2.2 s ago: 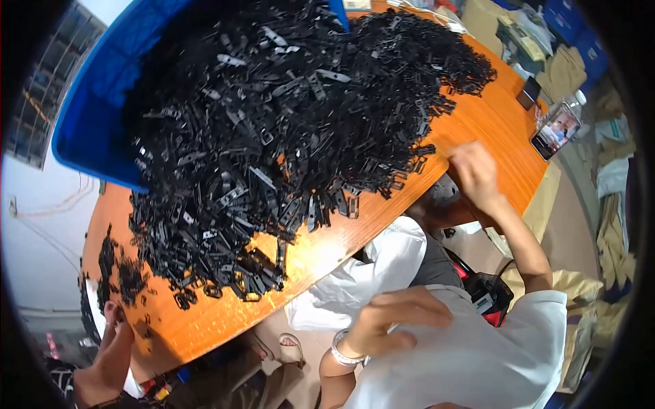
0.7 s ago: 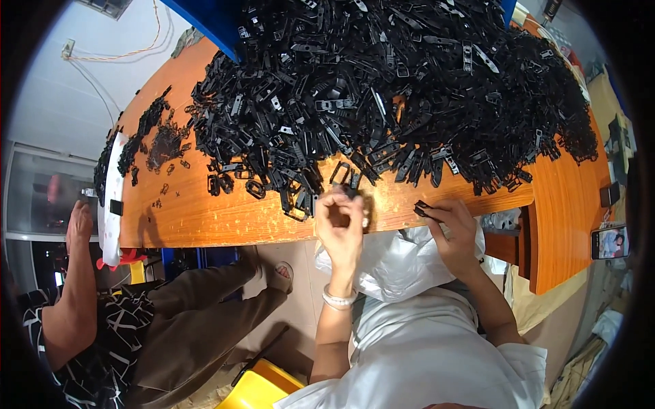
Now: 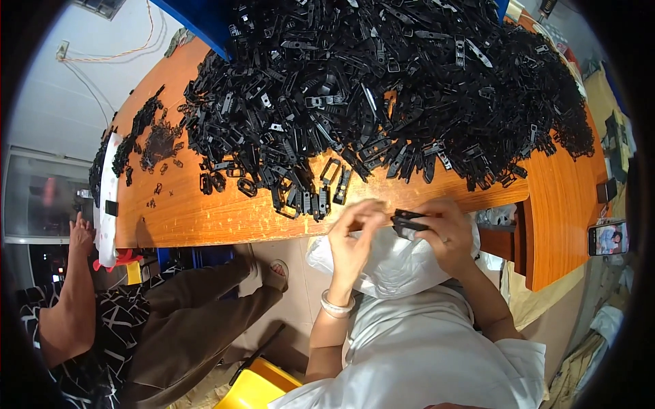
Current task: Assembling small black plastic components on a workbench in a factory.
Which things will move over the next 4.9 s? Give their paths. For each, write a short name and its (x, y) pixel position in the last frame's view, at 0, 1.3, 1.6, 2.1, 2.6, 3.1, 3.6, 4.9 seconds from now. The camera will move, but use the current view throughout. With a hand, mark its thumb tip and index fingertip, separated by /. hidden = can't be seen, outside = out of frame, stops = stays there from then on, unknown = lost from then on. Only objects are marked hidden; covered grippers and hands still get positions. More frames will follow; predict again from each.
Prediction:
black plastic latch assembly: (409, 219) (396, 215) (393, 206) (390, 211) (389, 207) (389, 207) (399, 213) (400, 238)
black plastic cover plate: hidden hidden hidden hidden hidden (280, 23) (403, 194) (395, 226)
left hand: (377, 216)/(368, 201) (396, 224)/(397, 225) (288, 80)/(288, 75) (288, 25)/(288, 13) (291, 26)/(289, 21) (285, 24)/(277, 24) (389, 201)/(397, 194) (397, 251)/(392, 219)
right hand: (415, 236)/(413, 224) (408, 219)/(408, 208) (410, 209)/(409, 200) (402, 219)/(404, 207) (401, 217)/(403, 204) (404, 213)/(404, 203) (416, 216)/(414, 200) (421, 236)/(410, 216)

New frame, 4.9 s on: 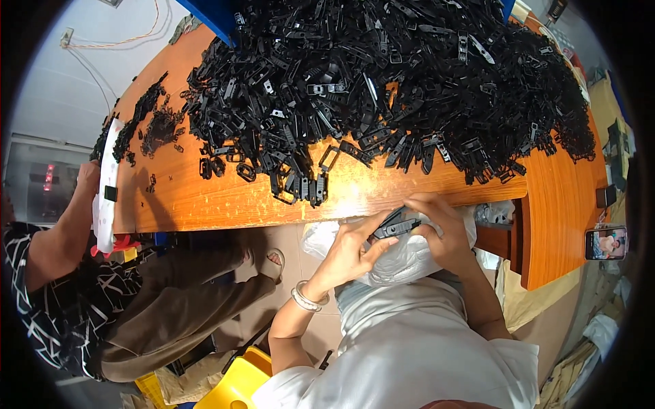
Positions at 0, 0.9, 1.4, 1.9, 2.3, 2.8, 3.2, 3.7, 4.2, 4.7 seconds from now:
black plastic latch frame: (329, 157) (366, 172) (390, 182) (399, 194) (429, 185) (411, 186) (410, 183) (403, 190) (385, 202) (391, 189)
black plastic lever: (355, 152) (355, 152) (355, 152) (355, 152) (355, 152) (364, 168) (383, 183) (389, 193) hidden hidden
left hand: (393, 241)/(390, 209) (326, 161)/(322, 157) (388, 195)/(387, 171) (399, 204)/(403, 186) (351, 160)/(347, 149) (358, 156)/(349, 159) (381, 191)/(381, 183) (385, 201)/(390, 193) (399, 207)/(400, 200) (376, 183)/(376, 184)
right hand: (418, 227)/(408, 206) (441, 174)/(441, 165) (419, 188)/(419, 178) (410, 210)/(407, 194) (437, 195)/(439, 191) (424, 196)/(422, 189) (428, 182)/(422, 186) (425, 185)/(420, 195) (404, 208)/(405, 201) (401, 192)/(398, 188)

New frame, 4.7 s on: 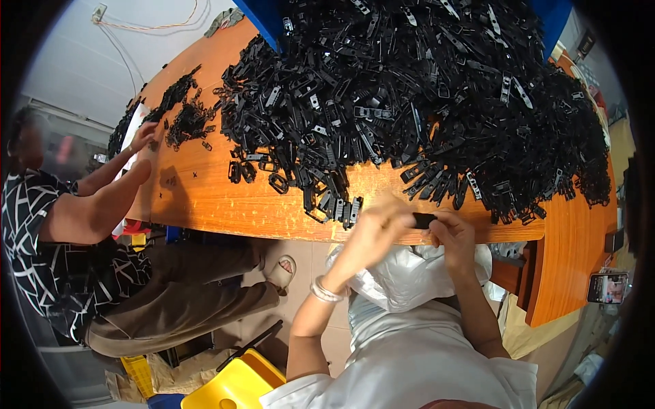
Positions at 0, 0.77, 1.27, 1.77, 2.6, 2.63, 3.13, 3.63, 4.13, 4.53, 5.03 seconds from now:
black plastic latch frame: (422, 221) (411, 216) (419, 231) (420, 242) (422, 262) (424, 264) hidden hidden hidden hidden hidden
black plastic latch frame: hidden hidden (372, 193) (372, 193) (376, 189) (376, 189) (380, 188) (451, 241) (433, 228) (435, 238) (445, 243)
small black spring clip: hidden hidden hidden hidden hidden hidden hidden (459, 206) (458, 223) (437, 237) hidden
black plastic cover plate: hidden (375, 191) (422, 217) (420, 229) hidden hidden hidden hidden hidden hidden hidden
left hand: (408, 213)/(407, 214) (362, 199)/(362, 192) (395, 241)/(402, 209) (415, 256)/(410, 226) (367, 204)/(367, 198) (366, 201)/(365, 195) (376, 199)/(370, 192) (446, 250)/(443, 243) (430, 239)/(425, 209) (429, 250)/(430, 224) (435, 246)/(439, 228)
right hand: (430, 223)/(427, 218) (426, 221)/(423, 214) (437, 237)/(437, 222) (440, 246)/(439, 222) (437, 260)/(435, 248) (435, 260)/(433, 249) (473, 201)/(477, 192) (465, 214)/(471, 206) (463, 236)/(467, 230) (446, 252)/(448, 245) (449, 247)/(444, 246)

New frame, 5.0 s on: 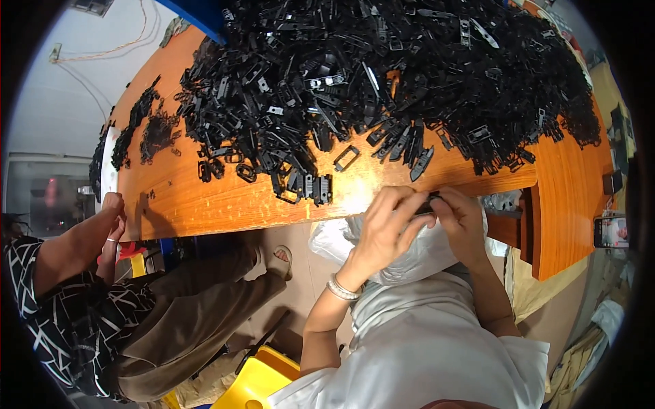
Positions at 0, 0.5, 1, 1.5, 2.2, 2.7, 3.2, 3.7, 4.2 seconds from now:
black plastic latch frame: (426, 203) (429, 189) (437, 180) (430, 173) (408, 186) (439, 172) (437, 184) (429, 194) (422, 209)
black plastic cover plate: hidden hidden hidden hidden hidden hidden (381, 130) (419, 180) (414, 196)
black plastic lever: hidden hidden (366, 115) (397, 166) (402, 185) hidden hidden hidden hidden
left hand: (417, 208)/(417, 189) (328, 115)/(318, 119) (369, 111)/(360, 110) (388, 177)/(382, 162) (414, 191)/(409, 179) (418, 134)/(413, 137) (377, 122)/(371, 111) (394, 210)/(409, 173) (413, 221)/(411, 191)
right hand: (433, 208)/(428, 208) (439, 193)/(434, 185) (449, 185)/(443, 181) (446, 174)/(443, 171) (430, 195)/(431, 189) (452, 183)/(452, 173) (450, 192)/(449, 179) (442, 202)/(442, 186) (438, 211)/(433, 183)

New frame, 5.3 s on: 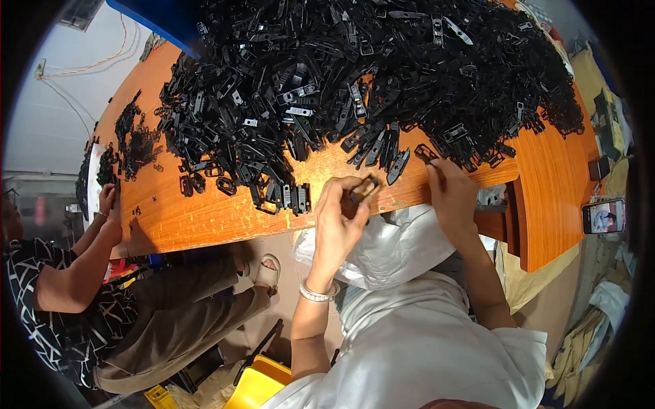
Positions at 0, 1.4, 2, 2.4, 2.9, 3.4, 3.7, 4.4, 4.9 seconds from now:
black plastic latch frame: (363, 189) (416, 192) (421, 192) (430, 186) (425, 185) (409, 195) (410, 186) (400, 188) (384, 204)
black plastic lever: hidden hidden hidden (396, 171) (390, 169) (405, 196) hidden hidden hidden
left hand: (363, 199)/(357, 185) (302, 145)/(296, 142) (375, 147)/(371, 142) (398, 183)/(390, 173) (379, 179)/(378, 172) (381, 193)/(386, 184) (383, 183)/(394, 180) (378, 179)/(388, 198) (396, 204)/(394, 209)
right hand: (432, 171)/(431, 166) (428, 198)/(428, 197) (433, 193)/(431, 194) (442, 189)/(439, 190) (437, 187)/(433, 189) (425, 197)/(420, 187) (429, 185)/(420, 182) (416, 198)/(417, 192) (402, 209)/(402, 194)

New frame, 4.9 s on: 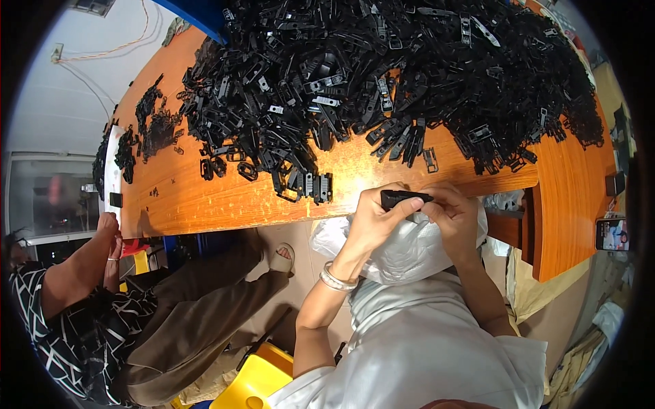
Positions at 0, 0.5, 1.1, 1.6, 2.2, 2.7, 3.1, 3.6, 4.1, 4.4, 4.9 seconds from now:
black plastic latch frame: (405, 199) (404, 195) (398, 193) (399, 192) (405, 204) (405, 212) (404, 225) hidden hidden hidden hidden
black plastic latch frame: hidden hidden hidden hidden (327, 188) (327, 188) (326, 185) (349, 180) (382, 197) (392, 206) (423, 199)
small black spring clip: (430, 160) (430, 160) (430, 160) (430, 160) (430, 160) (430, 160) (430, 160) (437, 161) (412, 187) (403, 199) hidden
black plastic cover plate: hidden hidden hidden (339, 170) (405, 186) (402, 205) hidden hidden hidden hidden hidden
left hand: (417, 200)/(415, 205) (321, 106)/(314, 114) (324, 120)/(320, 127) (341, 151)/(328, 137) (386, 218)/(393, 182) (405, 230)/(401, 201) (334, 196)/(320, 192) (360, 195)/(354, 184) (389, 203)/(383, 194) (406, 216)/(384, 186) (406, 184)/(402, 167)
right hand: (423, 206)/(423, 191) (423, 204)/(418, 191) (415, 199)/(411, 193) (414, 196)/(410, 190) (424, 206)/(422, 188) (428, 214)/(421, 192) (426, 216)/(420, 204) (439, 168)/(443, 160) (424, 193)/(421, 185) (414, 210)/(407, 202) (425, 214)/(421, 197)

